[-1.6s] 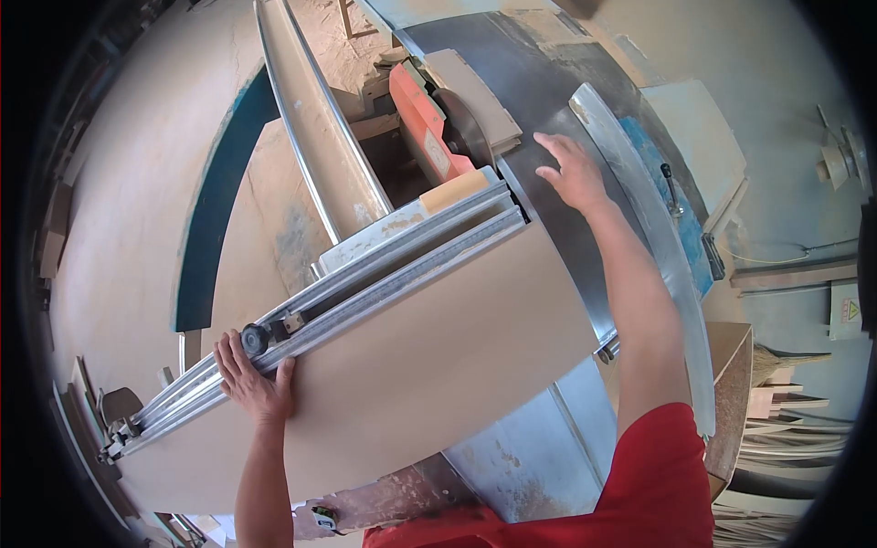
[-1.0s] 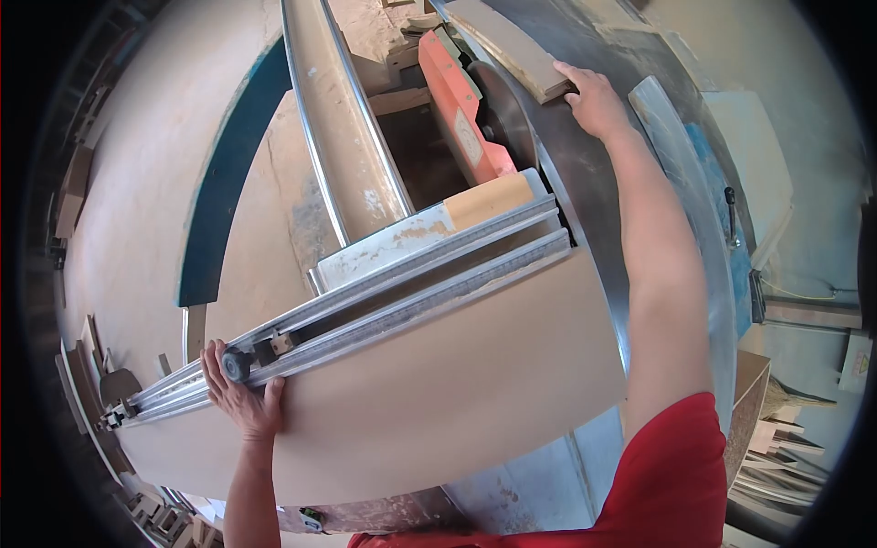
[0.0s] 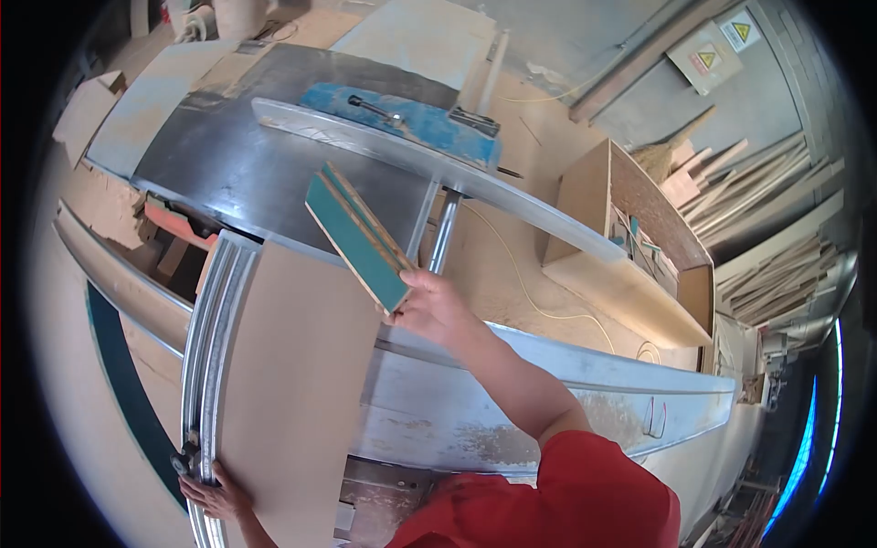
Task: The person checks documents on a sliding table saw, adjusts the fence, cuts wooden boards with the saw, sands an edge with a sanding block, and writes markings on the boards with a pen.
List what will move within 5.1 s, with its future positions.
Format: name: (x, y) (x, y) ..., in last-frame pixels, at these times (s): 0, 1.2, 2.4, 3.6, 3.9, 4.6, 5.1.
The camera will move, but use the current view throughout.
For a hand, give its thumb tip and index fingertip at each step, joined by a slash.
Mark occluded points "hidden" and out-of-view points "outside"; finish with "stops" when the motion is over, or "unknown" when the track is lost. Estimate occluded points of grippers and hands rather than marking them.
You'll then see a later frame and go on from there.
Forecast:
pair of long green-faced boards: (290, 390) (290, 390) outside outside outside stops
left hand: (210, 462)/(177, 476) outside outside outside outside outside outside
right hand: (409, 276)/(386, 264) outside outside outside outside outside outside

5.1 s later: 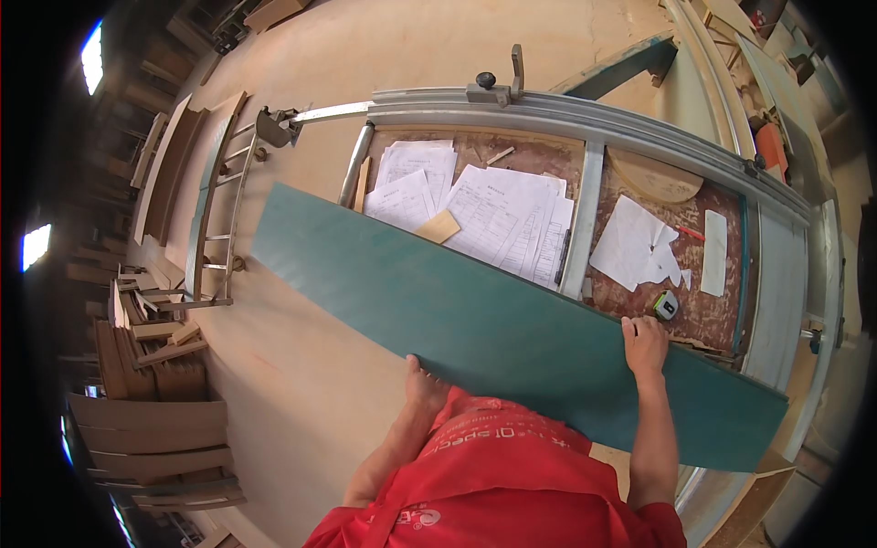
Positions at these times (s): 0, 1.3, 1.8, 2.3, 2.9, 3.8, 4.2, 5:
pair of long green-faced boards: (486, 333) (457, 325) stops
black marker pen: (562, 256) (562, 256) (559, 245) (494, 333) (496, 329) (493, 329) (491, 330) (523, 333)
printed paper form: (401, 201) (401, 201) (401, 201) (401, 201) (401, 201) (409, 202) (410, 205) (507, 158)
left hand: (410, 357)/(435, 355) (394, 356)/(396, 371) (402, 276)/(405, 285) (468, 200)/(455, 178) (469, 204)/(459, 187) (415, 196)/(401, 168) (407, 199)/(405, 186) (494, 167)/(498, 147)
right hand: (625, 322)/(635, 328) (544, 273)/(554, 274) (549, 270)/(557, 269) (497, 313)/(498, 296) (498, 309)/(494, 290) (495, 306)/(495, 289) (496, 309)/(494, 291) (524, 314)/(534, 300)

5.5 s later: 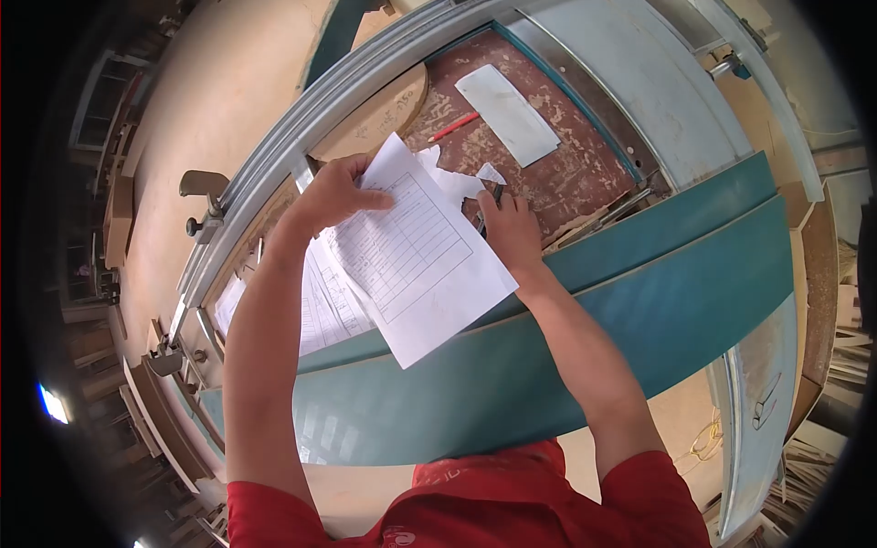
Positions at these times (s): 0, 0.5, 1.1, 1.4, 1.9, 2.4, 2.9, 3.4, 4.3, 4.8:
black marker pen: (493, 205) (505, 217) (458, 129) (477, 122) (413, 310) (408, 316) (407, 319) (405, 323) (409, 324) (415, 325)
printed paper form: (415, 249) (441, 211) (433, 206) stops
red pencil: (454, 126) (454, 126) (454, 126) (474, 104) (502, 88) stops
narrow wooden strip: (229, 353) (229, 353) (229, 353) (229, 353) (229, 353) (223, 346) (218, 341) (235, 327) (422, 219) (426, 198)
left hand: (390, 205)/(385, 175) (437, 162)/(418, 135) (437, 259)/(416, 225) (437, 272)/(419, 238) (408, 274)/(393, 249) (233, 365)/(229, 363) (217, 359)/(213, 357) (236, 354)/(232, 350) (409, 239)/(405, 219) (410, 217)/(408, 199)
right hand: (487, 224)/(489, 197) (500, 214)/(492, 182) (464, 120)/(450, 108) (485, 117)/(480, 103) (394, 299)/(401, 272) (394, 315)/(399, 295) (395, 314)/(396, 295) (396, 314)/(394, 298) (401, 310)/(400, 296) (407, 309)/(406, 295)

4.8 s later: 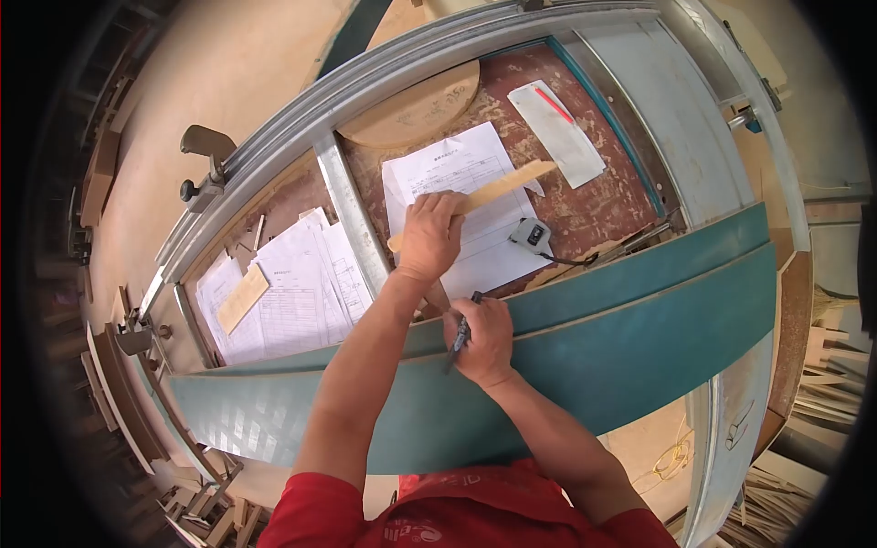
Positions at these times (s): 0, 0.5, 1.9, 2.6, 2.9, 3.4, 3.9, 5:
black marker pen: (462, 334) (459, 333) (447, 329) (436, 430) (514, 491) (687, 456) (732, 417) hidden
narrow wooden strip: (473, 201) (447, 163) stops
printed paper form: (295, 295) (295, 295) (224, 271) (359, 398) (355, 395) (342, 394) (349, 416) (349, 416)
left hand: (458, 219)/(461, 200) (430, 184)/(432, 166) (191, 323)/(190, 322) (320, 418)/(299, 408) (317, 418)/(290, 402) (333, 436)/(292, 436) (427, 504)/(398, 504) (365, 503)/(357, 498)
right hand: (451, 317)/(457, 303) (450, 317)/(454, 299) (439, 316)/(437, 301) (417, 416)/(427, 409) (506, 479)/(523, 476) (690, 449)/(697, 450) (734, 417)/(743, 415) unknown

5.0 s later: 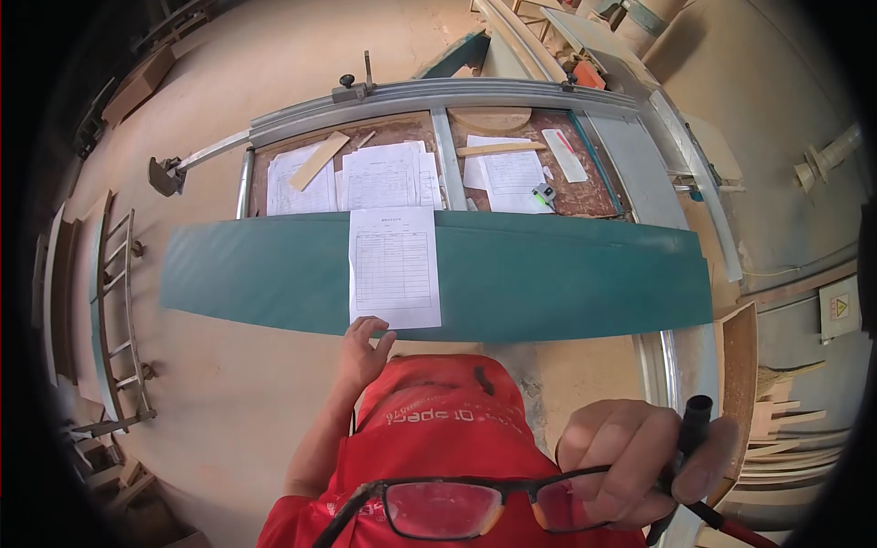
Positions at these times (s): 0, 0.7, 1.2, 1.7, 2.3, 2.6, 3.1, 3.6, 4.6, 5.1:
black marker pen: (685, 445) (785, 251) (526, 269) (431, 275) (432, 289) (445, 287) (512, 255) (445, 251) (482, 253) (496, 251)
printed paper form: (395, 267) (394, 264) (400, 259) (382, 261) (382, 261) (382, 261) (384, 258) (340, 258) (344, 264) (344, 264)
left hand: (391, 336)/(384, 329) (408, 327)/(399, 308) (415, 318)/(406, 297) (388, 314)/(378, 288) (414, 304)/(412, 297) (418, 301)/(407, 316) (379, 296)/(374, 302) (339, 295)/(335, 302) (338, 292)/(335, 298) (339, 293)/(337, 295)
right hand: (639, 513)/(691, 473) (781, 299)/(802, 309) (774, 238)/(794, 226) (426, 269)/(429, 255) (441, 266)/(427, 284) (444, 254)/(436, 287) (507, 245)/(506, 246) (438, 248)/(439, 243) (475, 249)/(475, 245) (489, 246)/(489, 244)

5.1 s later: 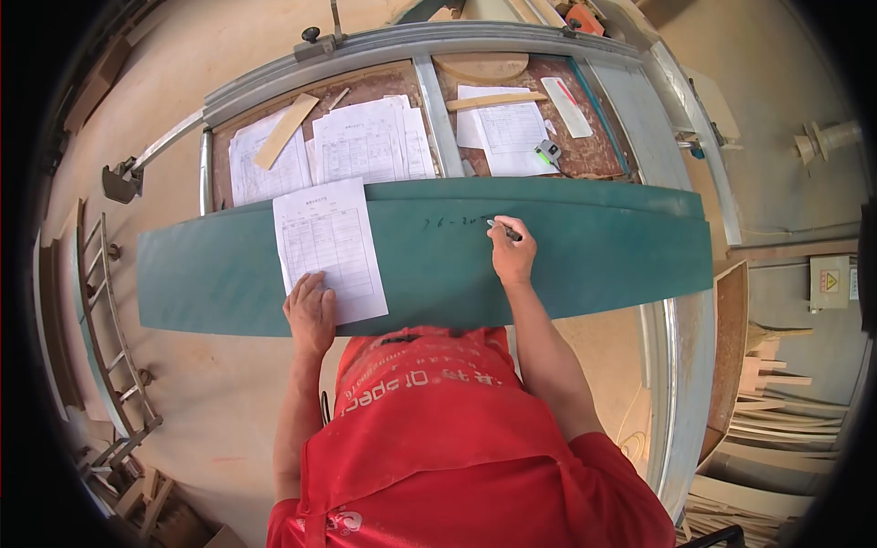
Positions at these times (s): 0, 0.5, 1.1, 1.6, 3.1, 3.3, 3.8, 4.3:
black marker pen: (504, 229) (516, 231) (522, 228) (530, 228) (561, 232) (570, 234) (580, 235) (590, 233)
left hand: (329, 294)/(327, 294) (329, 293)/(327, 293) (338, 270)/(331, 274) (339, 256)/(329, 261) stops
right hand: (496, 225)/(496, 220) (506, 227)/(505, 221) (514, 223)/(513, 218) (523, 222)/(521, 217) (555, 227)/(554, 222) (564, 228)/(562, 224) (574, 227)/(571, 223) (587, 228)/(584, 224)

